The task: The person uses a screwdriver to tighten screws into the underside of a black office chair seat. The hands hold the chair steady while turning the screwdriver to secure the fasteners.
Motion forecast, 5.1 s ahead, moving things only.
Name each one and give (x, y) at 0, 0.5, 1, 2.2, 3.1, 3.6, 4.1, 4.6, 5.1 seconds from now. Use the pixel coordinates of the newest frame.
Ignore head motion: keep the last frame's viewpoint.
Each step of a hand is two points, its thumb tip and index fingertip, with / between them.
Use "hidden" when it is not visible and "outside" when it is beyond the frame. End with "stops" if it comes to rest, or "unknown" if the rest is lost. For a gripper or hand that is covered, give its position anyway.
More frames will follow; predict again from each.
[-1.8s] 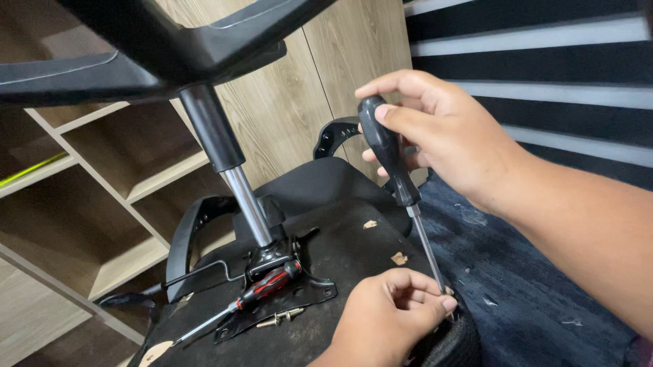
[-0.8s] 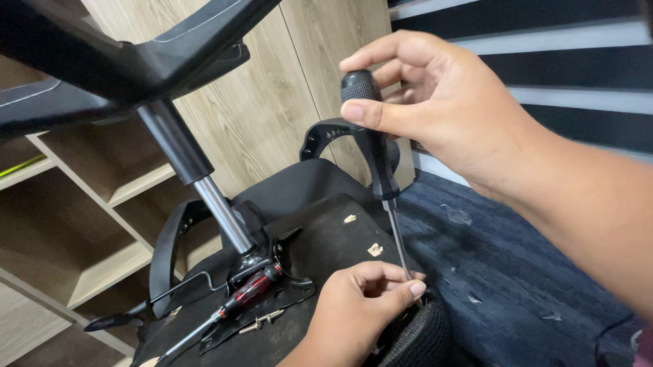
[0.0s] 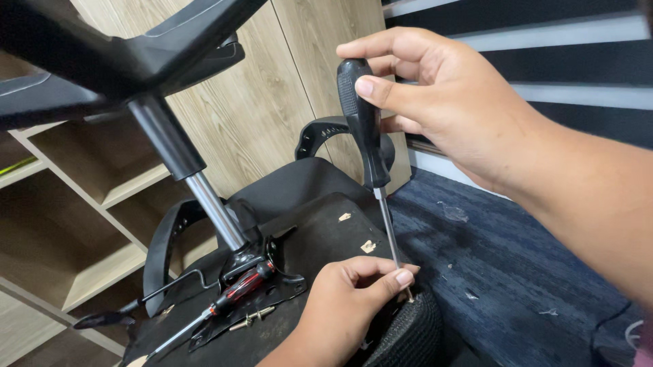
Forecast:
left hand: (405, 276)/(412, 275) (405, 280)/(410, 276) (408, 281)/(414, 279) (413, 289)/(407, 288) (414, 289)/(411, 291) (411, 289)/(411, 282) (408, 283)/(405, 280) (412, 281)/(399, 284) (415, 287)/(406, 288)
right hand: (363, 86)/(340, 57) (361, 92)/(340, 58) (363, 96)/(342, 64) (363, 94)/(338, 72) (357, 103)/(339, 76) (363, 96)/(344, 70) (368, 87)/(352, 57) (363, 98)/(355, 56) (381, 97)/(353, 64)

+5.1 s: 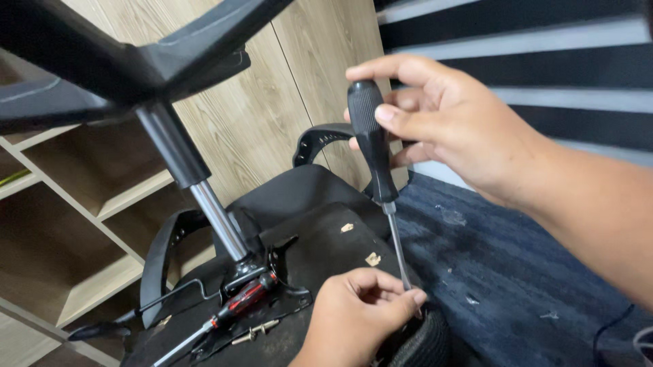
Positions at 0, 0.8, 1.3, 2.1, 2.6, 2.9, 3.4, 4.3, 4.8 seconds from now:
black-handled screwdriver: (381, 178) (373, 192) (380, 190) (371, 197) (381, 195) (370, 192) (368, 194) stops
small metal screw: (420, 315) (413, 313) (409, 314) (411, 319) (410, 316) (408, 307) (415, 305) (410, 306) (410, 306)
left hand: (419, 299)/(409, 299) (413, 298)/(412, 296) (408, 302)/(411, 294) (410, 300)/(406, 291) (410, 297)/(403, 268) (395, 209)/(358, 183) (373, 186)/(366, 179) (379, 192)/(356, 171) (379, 203)/(365, 179)
right hand: (381, 113)/(354, 80) (323, 130)/(327, 108) (341, 121)/(351, 99) (337, 128)/(335, 102) (345, 113)/(351, 100) (357, 107)/(338, 100) (350, 118)/(326, 106) (344, 113)/(332, 112) (344, 114)/(324, 109)

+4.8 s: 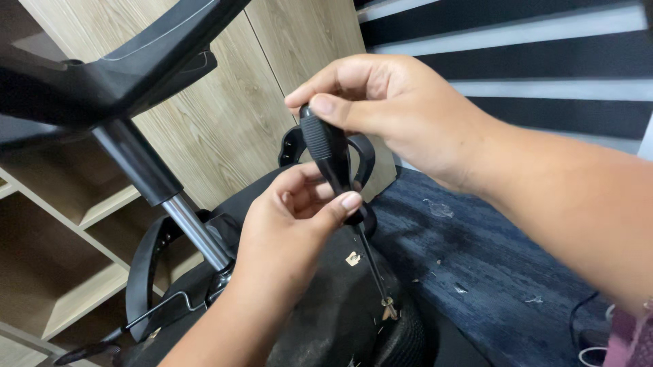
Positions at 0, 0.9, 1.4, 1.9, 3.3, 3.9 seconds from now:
small metal screw: (388, 304) (391, 297) (402, 297) (402, 298) (379, 306) (388, 306)
left hand: (356, 199)/(342, 175) (368, 205)/(358, 185) (364, 202)/(341, 192) (366, 199)/(347, 185) (382, 190)/(358, 195) (365, 170)/(338, 160)
right hand: (309, 111)/(290, 107) (320, 112)/(313, 95) (314, 128)/(298, 106) (315, 129)/(300, 104) (328, 119)/(316, 95) (318, 108)/(296, 95)

